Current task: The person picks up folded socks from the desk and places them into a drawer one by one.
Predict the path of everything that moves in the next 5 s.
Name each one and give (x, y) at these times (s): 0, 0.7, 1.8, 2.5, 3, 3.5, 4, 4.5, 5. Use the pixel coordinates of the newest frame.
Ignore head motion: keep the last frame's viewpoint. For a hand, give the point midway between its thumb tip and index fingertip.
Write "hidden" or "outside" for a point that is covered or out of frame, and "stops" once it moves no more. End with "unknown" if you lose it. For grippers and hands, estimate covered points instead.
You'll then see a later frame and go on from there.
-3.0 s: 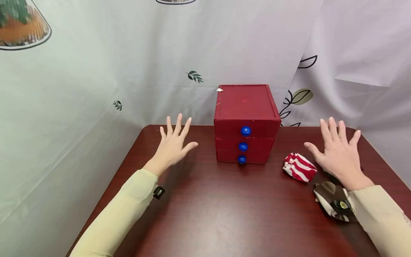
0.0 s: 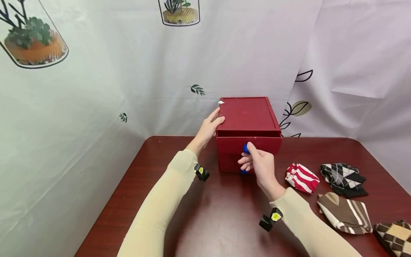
red drawer with blue knob: (249, 144) (250, 163) (253, 178) stops
red and white striped socks: (302, 178) (302, 178) (302, 178) (302, 178) (302, 178) (299, 180) (299, 179) (309, 155) (313, 133)
right hand: (244, 150) (244, 171) (249, 186) (309, 172) (305, 162) (297, 173) (297, 175) (314, 149) (321, 127)

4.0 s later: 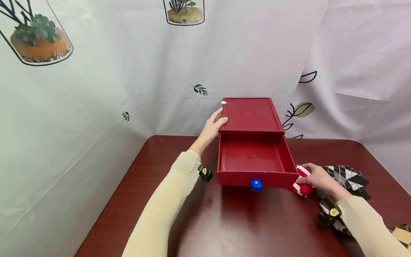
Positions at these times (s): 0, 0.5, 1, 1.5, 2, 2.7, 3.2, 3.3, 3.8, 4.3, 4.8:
red and white striped socks: (303, 181) (313, 156) (319, 135) (294, 128) (271, 132) (247, 143) (241, 150) (240, 152) (238, 159) stops
right hand: (299, 176) (317, 150) (325, 128) (299, 119) (275, 122) (248, 134) (241, 142) (239, 144) (236, 153) (240, 149) (253, 144)

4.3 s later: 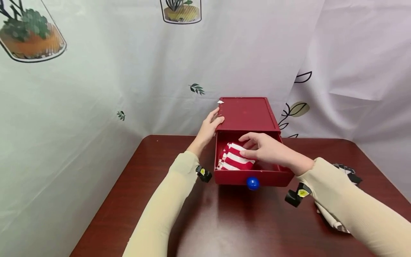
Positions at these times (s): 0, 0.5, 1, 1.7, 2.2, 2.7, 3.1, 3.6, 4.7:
brown socks with white stripes: (331, 218) (331, 218) (331, 218) (331, 218) (331, 218) (331, 218) (331, 218) (331, 218) (351, 213)
right hand: (238, 148) (250, 143) (265, 135) (294, 137) (309, 146) (327, 157) (335, 166) (341, 179) (334, 197)

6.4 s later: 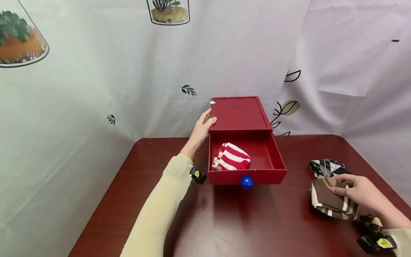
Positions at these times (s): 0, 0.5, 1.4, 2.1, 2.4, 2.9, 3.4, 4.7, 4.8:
brown socks with white stripes: (333, 198) (331, 181) (322, 152) (301, 134) (290, 132) (270, 139) (261, 144) (251, 153) (250, 153)
right hand: (332, 186) (330, 170) (322, 140) (303, 122) (293, 119) (269, 126) (258, 131) (245, 145) (244, 145)

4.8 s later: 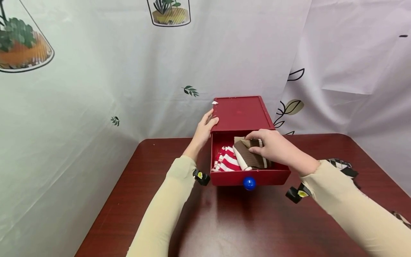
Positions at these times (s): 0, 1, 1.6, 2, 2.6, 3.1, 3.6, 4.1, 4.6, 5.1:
red drawer with blue knob: (250, 178) (250, 178) (250, 178) (250, 178) (250, 178) (249, 179) (247, 170) (245, 158) (243, 147) (242, 141)
right hand: (246, 146) (255, 144) (260, 166) (254, 185) (252, 195) (245, 194) (242, 182) (239, 168) (238, 154) (237, 147)

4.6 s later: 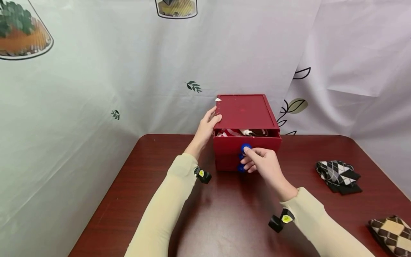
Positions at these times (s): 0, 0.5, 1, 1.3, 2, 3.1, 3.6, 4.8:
red drawer with blue knob: (243, 158) (243, 158) (243, 158) (243, 158) (243, 153) (244, 157) (246, 169) (249, 185)
right hand: (243, 152) (241, 145) (241, 148) (242, 156) (238, 159) (239, 164) (241, 176) (244, 195)

